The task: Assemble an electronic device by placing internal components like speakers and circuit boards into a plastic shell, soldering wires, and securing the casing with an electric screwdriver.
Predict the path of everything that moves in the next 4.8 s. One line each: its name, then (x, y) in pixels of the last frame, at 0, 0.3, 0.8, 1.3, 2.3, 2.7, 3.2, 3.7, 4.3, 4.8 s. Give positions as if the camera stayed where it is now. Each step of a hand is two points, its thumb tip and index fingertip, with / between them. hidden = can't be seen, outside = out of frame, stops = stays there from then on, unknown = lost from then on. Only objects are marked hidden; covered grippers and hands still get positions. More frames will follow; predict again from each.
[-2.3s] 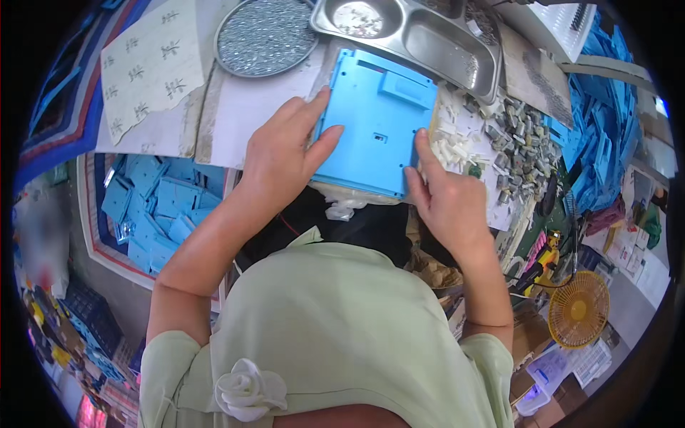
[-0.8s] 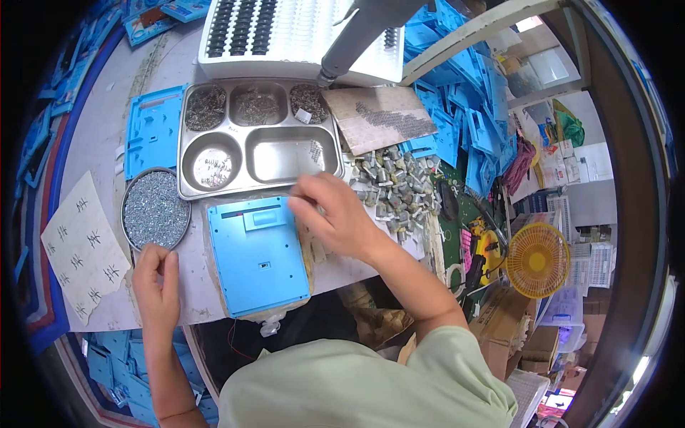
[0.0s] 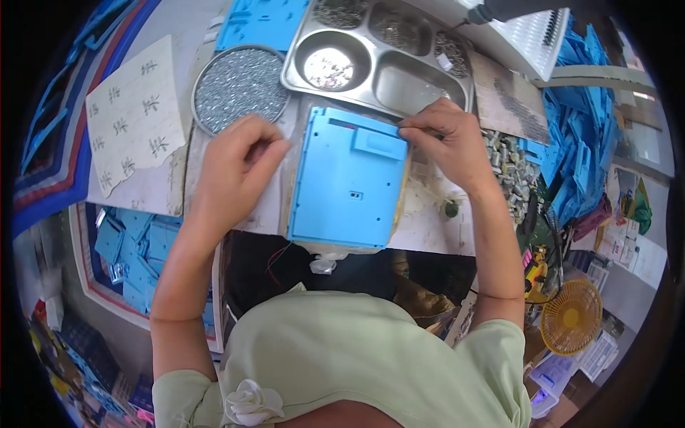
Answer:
left hand: (283, 146)/(274, 146) (313, 130)/(293, 130) (314, 137)/(289, 134) (263, 98)/(251, 94) (371, 146)/(371, 139) (357, 175)/(366, 166) (312, 170)/(329, 148) (342, 190)/(369, 173) (357, 190)/(382, 177) (228, 98)/(222, 95)
right hand: (406, 134)/(404, 127) (403, 130)/(407, 124) (414, 130)/(420, 122) (412, 126)/(412, 122) (414, 123)/(415, 121) (406, 126)/(409, 123) (431, 162)/(442, 153) (397, 139)/(403, 132) (429, 149)/(432, 133) (274, 84)/(270, 78)

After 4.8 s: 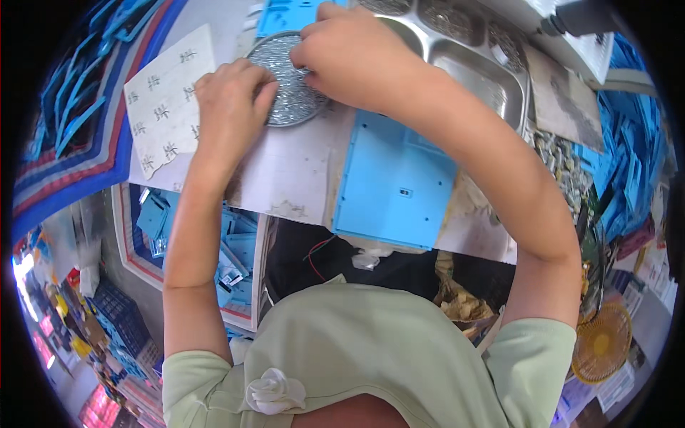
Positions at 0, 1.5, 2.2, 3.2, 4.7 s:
gray electric screwdriver: (583, 17) (583, 17) (583, 17) (583, 17) (574, 276)
small silver screws: hidden (421, 219) (422, 220) (360, 159) (400, 212)
left hand: (271, 85)/(265, 82) (397, 224)/(405, 217) (408, 214)/(409, 213) (357, 162)/(357, 157) (392, 214)/(397, 208)
right hand: (318, 72)/(314, 65) (425, 226)/(436, 223) (424, 221)/(442, 216) (490, 170)/(498, 157) (551, 312)/(560, 241)

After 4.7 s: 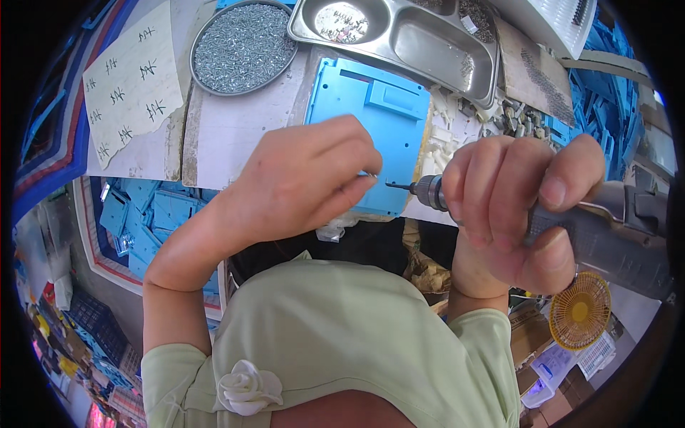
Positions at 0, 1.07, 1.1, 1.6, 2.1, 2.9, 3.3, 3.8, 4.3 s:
gray electric screwdriver: (578, 225) (565, 267) (564, 267) (571, 265) (576, 289) (584, 245) (576, 188) (578, 191) (579, 195)
left hand: (359, 178)/(364, 170) (375, 185)/(389, 182) (374, 185)/(389, 181) (371, 199)/(393, 188) (389, 223)/(408, 215) (366, 177)/(367, 171) (366, 164)/(367, 157) (390, 161)/(398, 152) (373, 175)/(386, 164)
right hand: (558, 265)/(560, 185) (553, 296)/(569, 244) (552, 296)/(568, 242) (555, 306)/(572, 249) (568, 342)/(587, 284) (562, 242)/(571, 209) (525, 160)/(527, 119) (538, 169)/(538, 123) (541, 171)/(543, 127)

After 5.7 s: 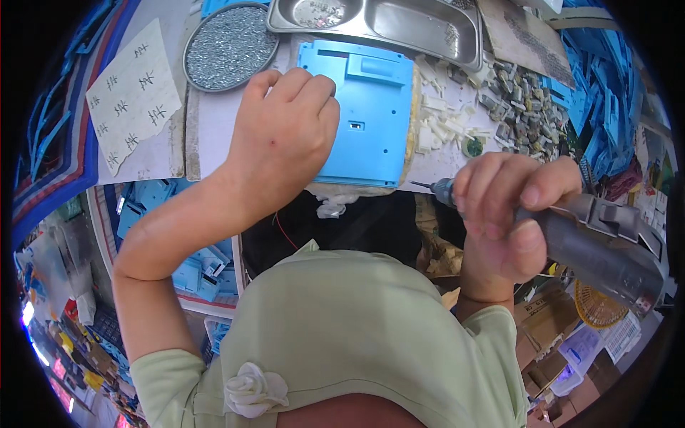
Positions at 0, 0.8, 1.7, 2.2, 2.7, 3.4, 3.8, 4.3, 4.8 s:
gray electric screwdriver: (567, 238) (533, 230) (535, 29) (531, 32) outside outside outside outside (254, 54)
left hand: (317, 117)/(328, 108) (351, 142)/(349, 132) (352, 151)/(354, 138) (334, 134)/(329, 125) (323, 133)/(319, 124) (331, 146)/(328, 138) (332, 145)/(331, 137) (303, 120)/(301, 109) (301, 136)/(292, 132)
right hand: (522, 249)/(537, 193) (409, 210)/(448, 191) (444, 14)/(466, 21) (604, 102)/(537, 20) (512, 54)/outside outside outside outside (231, 114)/(265, 51)

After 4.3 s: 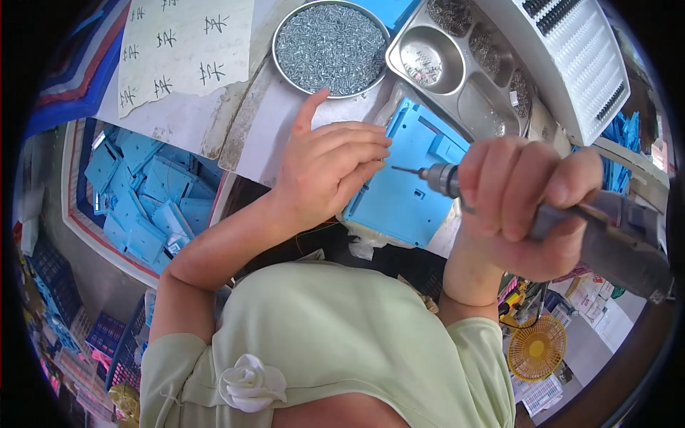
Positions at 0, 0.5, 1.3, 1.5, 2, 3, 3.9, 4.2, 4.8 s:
gray electric screwdriver: (573, 225) (558, 246) (554, 260) (540, 262) (490, 301) (525, 260) (575, 214) (568, 235) (604, 125)
left hand: (373, 168)/(380, 161) (369, 184)/(368, 181) (353, 194)/(353, 192) (354, 206)/(356, 203) (318, 168)/(336, 149) (412, 178)/(433, 163) (133, 99)/(125, 88) unknown
right hand: (576, 235)/(557, 190) (520, 291)/(511, 223) (466, 295)/(468, 234) (449, 343)/(456, 268) (342, 287)/(372, 275) (515, 259)/(515, 246) (583, 227)/(578, 208) (575, 244)/(571, 224) (576, 251)/(596, 240)

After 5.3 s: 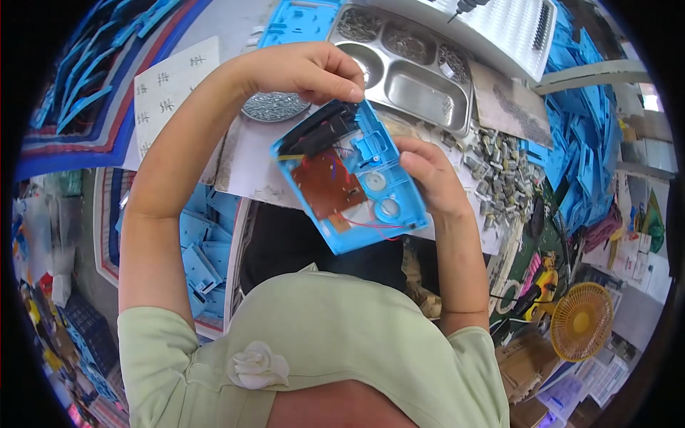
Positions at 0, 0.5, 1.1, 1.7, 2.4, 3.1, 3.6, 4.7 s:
open blue shell with circuit board: (349, 174) (361, 165) (362, 166) (363, 164) (360, 169) (353, 178) (360, 170) (359, 168)
small round black speaker: hidden hidden hidden hidden hidden (544, 47) (373, 205) (365, 210)
left hand: (359, 93)/(354, 103) (348, 227)/(365, 198) (341, 224)/(375, 179) (300, 216)/(300, 212) (312, 228)/(313, 214) (309, 229)/(314, 215) (310, 225)/(315, 211) (405, 99)/(404, 94)
right hand: (399, 154)/(372, 145) (406, 173)/(411, 160) (375, 308)/(371, 298) (340, 225)/(344, 196) (383, 202)/(386, 185) (552, 53)/(553, 49) (388, 204)/(384, 197) (434, 153)/(441, 148)

